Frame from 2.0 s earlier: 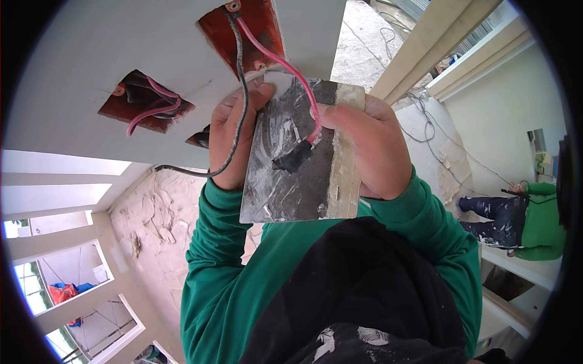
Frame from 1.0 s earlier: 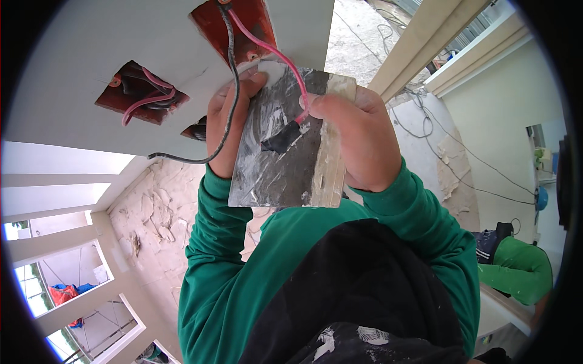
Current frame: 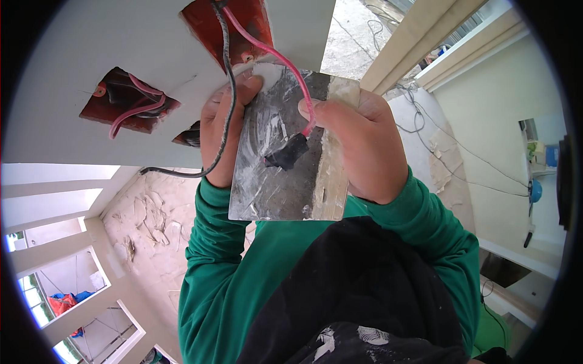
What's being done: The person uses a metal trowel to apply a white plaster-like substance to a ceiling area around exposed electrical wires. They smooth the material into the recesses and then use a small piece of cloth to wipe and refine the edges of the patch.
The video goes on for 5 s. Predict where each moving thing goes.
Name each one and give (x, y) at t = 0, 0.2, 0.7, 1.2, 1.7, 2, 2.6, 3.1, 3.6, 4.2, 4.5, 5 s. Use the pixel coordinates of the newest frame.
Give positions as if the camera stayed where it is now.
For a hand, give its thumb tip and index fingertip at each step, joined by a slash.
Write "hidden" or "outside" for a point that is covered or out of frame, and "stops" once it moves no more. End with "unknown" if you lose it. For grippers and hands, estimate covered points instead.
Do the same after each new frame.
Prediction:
rectangular metal plaster scraper: (294, 146) (300, 144) (302, 143) (298, 148) (303, 145) (306, 144) (305, 144) (298, 149) (296, 144) (302, 154) (296, 163) (284, 152)
left hand: (242, 82)/(261, 79) (252, 79)/(273, 81) (248, 77)/(270, 76) (246, 84)/(262, 81) (248, 82)/(268, 79) (254, 79)/(273, 78) (247, 81)/(267, 78) (238, 89)/(259, 81) (240, 84)/(256, 85) (237, 96)/(257, 90) (233, 105)/(253, 100) (222, 100)/(235, 87)
right hand: (312, 109)/(297, 109) (320, 104)/(306, 108) (322, 103)/(306, 104) (312, 113)/(297, 118) (318, 105)/(301, 111) (323, 107)/(306, 113) (320, 107)/(303, 112) (309, 114)/(295, 113) (307, 121)/(297, 115) (311, 116)/(300, 122) (307, 130)/(301, 139) (301, 119)/(280, 114)

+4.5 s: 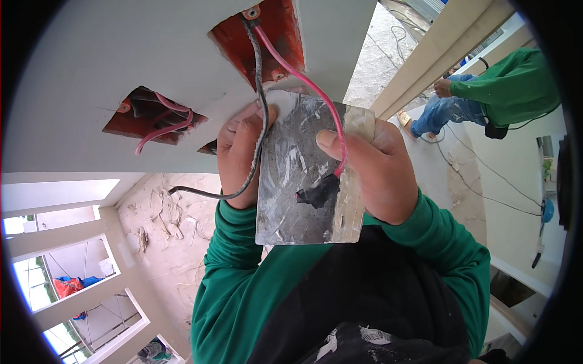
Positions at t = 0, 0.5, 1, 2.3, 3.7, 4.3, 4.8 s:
rectangular metal plaster scraper: (313, 169) (302, 158) (298, 155) (293, 141) (304, 142) (319, 145) (318, 141)
left hand: (254, 110)/(274, 106) (243, 105)/(256, 92) (244, 98)/(269, 90) (247, 86)/(262, 80) (263, 75)/(281, 88) (270, 99)/(285, 101) (261, 89)/(281, 92)
right hand: (325, 139)/(318, 146) (320, 127)/(299, 121) (315, 122)/(303, 121) (316, 107)/(299, 105) (316, 103)/(307, 104) (329, 113)/(320, 118) (322, 108)/(317, 110)

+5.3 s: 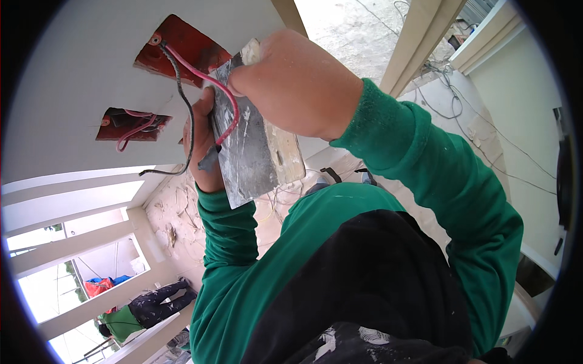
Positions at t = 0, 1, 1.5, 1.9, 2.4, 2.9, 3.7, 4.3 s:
rectangular metal plaster scraper: (254, 136) (263, 127) (269, 124) (275, 138) (278, 124) (274, 137) (279, 126) (371, 150)
left hand: (209, 111)/(213, 87) (211, 100)/(219, 80) (215, 98)/(232, 83) (221, 97)/(245, 88) (226, 94)/(241, 82) (207, 95)/(230, 84) (214, 91)/(235, 90) (250, 99)/(199, 68)
right hand: (261, 93)/(250, 89) (255, 84)/(255, 82) (261, 96)/(259, 90) (277, 93)/(264, 101) (274, 75)/(261, 83) (271, 75)/(255, 87) (271, 87)/(263, 83) (376, 125)/(365, 125)

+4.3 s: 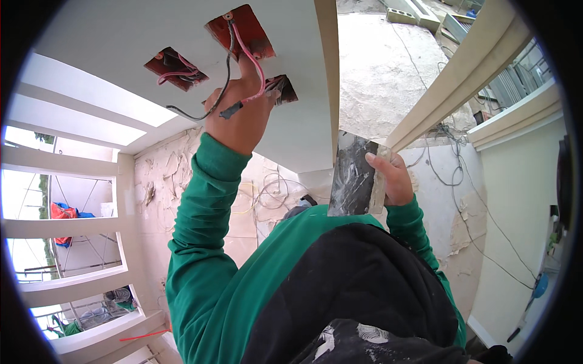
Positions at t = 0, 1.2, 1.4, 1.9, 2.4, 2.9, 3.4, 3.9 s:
rectangular metal plaster scraper: (358, 176) (282, 116) (267, 99) (262, 95) (267, 93) (251, 80) (248, 72) (250, 71)
left hand: (275, 93)/(246, 51) (216, 76)/(221, 74) (242, 82)/(247, 77) (232, 65)/(256, 54) (235, 71)/(253, 61) (232, 75)/(250, 65) (233, 76)/(251, 70) (233, 81)/(251, 75)
right hand: (370, 156)/(360, 152) (283, 109)/(284, 94) (271, 95)/(276, 74) (255, 81)/(264, 69) (259, 75)/(263, 49) (258, 83)/(258, 67) (264, 86)/(260, 59) (258, 85)/(261, 69)

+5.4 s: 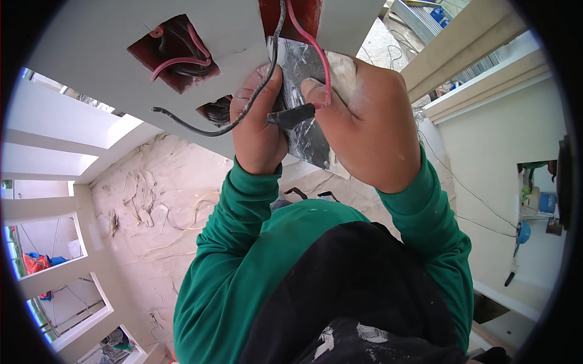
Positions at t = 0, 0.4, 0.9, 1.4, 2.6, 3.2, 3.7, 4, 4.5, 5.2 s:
rectangular metal plaster scraper: (310, 105) (316, 95) (302, 90) (279, 82) (283, 79) (309, 101) (293, 140) (273, 153) (284, 111) (296, 111)
left hand: (267, 73)/(285, 63) (276, 70)/(296, 68) (264, 72)/(284, 66) (245, 76)/(270, 79) (256, 75)/(275, 69) (272, 81)/(290, 73) (253, 102)/(255, 95) (231, 95)/(229, 87) (240, 85)/(254, 79) (258, 87)/(277, 89)
right hand: (314, 86)/(314, 74) (320, 91)/(315, 74) (318, 92)/(314, 65) (300, 107)/(296, 83) (293, 103)/(301, 91) (315, 98)/(312, 87) (313, 117)/(297, 116) (303, 111)/(274, 107) (303, 119)/(298, 94) (305, 119)/(304, 88)

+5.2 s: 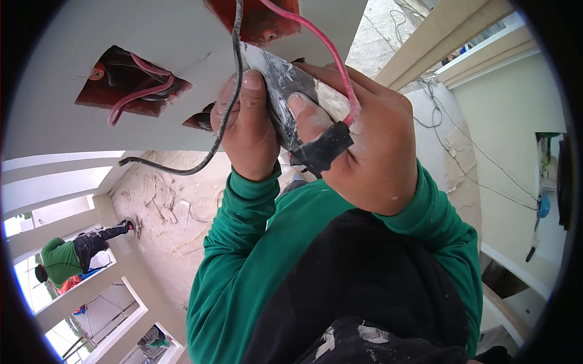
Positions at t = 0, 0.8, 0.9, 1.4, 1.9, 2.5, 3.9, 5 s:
rectangular metal plaster scraper: (293, 100) (303, 92) (302, 92) (309, 97) (304, 88) (321, 96) (307, 85) (324, 116)
left hand: (247, 78)/(270, 76) (259, 73)/(270, 70) (257, 72)/(269, 69) (255, 75)/(269, 73) (252, 68)/(271, 68) (263, 73)/(272, 66) (266, 77)/(281, 71) (250, 75)/(268, 71)
right hand: (303, 110)/(297, 73) (300, 95)/(297, 56) (296, 95)/(297, 55) (296, 91)/(290, 61) (301, 80)/(300, 64) (312, 82)/(315, 67) (294, 76)/(313, 77) (331, 79)/(320, 74)

